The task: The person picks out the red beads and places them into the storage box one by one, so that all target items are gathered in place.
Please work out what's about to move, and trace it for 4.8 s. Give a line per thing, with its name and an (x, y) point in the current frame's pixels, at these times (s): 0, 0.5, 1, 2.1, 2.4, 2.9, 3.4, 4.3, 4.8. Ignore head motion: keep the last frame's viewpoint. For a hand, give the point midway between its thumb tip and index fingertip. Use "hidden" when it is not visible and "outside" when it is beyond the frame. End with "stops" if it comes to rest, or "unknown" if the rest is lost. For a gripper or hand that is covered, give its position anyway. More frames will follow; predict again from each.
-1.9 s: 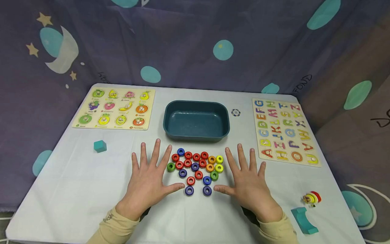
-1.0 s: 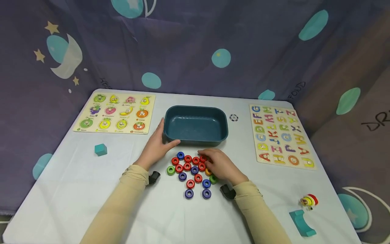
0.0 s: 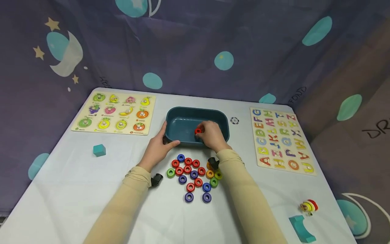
red bead: (202, 171) (202, 171) (202, 170) (208, 126) (204, 128) stops
red bead: (199, 182) (199, 182) (199, 182) (199, 182) (199, 182) (199, 182) (199, 180) (207, 127) (193, 123)
right hand: (202, 131) (202, 131) (205, 170) (213, 128) (210, 127) (208, 128) (202, 180) (212, 130) (200, 123)

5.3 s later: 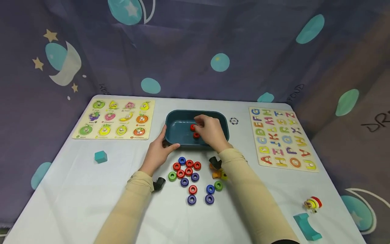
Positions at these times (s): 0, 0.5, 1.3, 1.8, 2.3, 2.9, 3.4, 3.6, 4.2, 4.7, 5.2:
red bead: (197, 165) (197, 166) (202, 156) (206, 133) (204, 139) stops
red bead: (193, 190) (193, 190) (193, 190) (193, 190) (193, 190) (193, 191) (193, 191) (193, 191) (213, 132) (214, 133) (215, 135)
right hand: (200, 124) (203, 164) (207, 158) (211, 134) (211, 135) (197, 187) (196, 191) (198, 192) (218, 132) (214, 131) (196, 161)

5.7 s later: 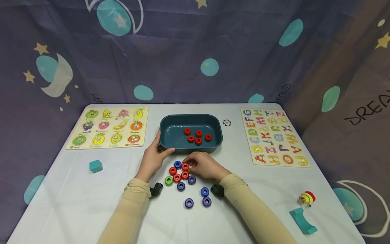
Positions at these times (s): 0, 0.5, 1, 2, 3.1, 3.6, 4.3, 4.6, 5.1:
red bead: (185, 167) (196, 149) (183, 136) (181, 141) stops
red bead: (185, 175) (185, 175) (185, 175) (185, 175) (196, 139) (188, 143) stops
right hand: (191, 168) (201, 152) (189, 138) (187, 144) (198, 142) (192, 141) (179, 163) (178, 179) (180, 181)

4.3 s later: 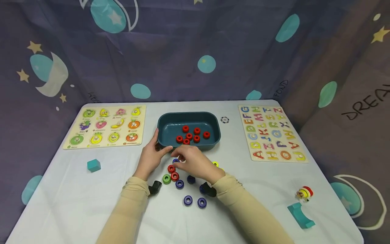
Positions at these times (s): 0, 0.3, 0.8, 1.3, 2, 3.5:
red bead: (175, 176) (175, 177) (176, 177) (193, 148) (202, 128) (202, 128)
right hand: (178, 161) (177, 177) (179, 179) (195, 149) (209, 122) (176, 170)

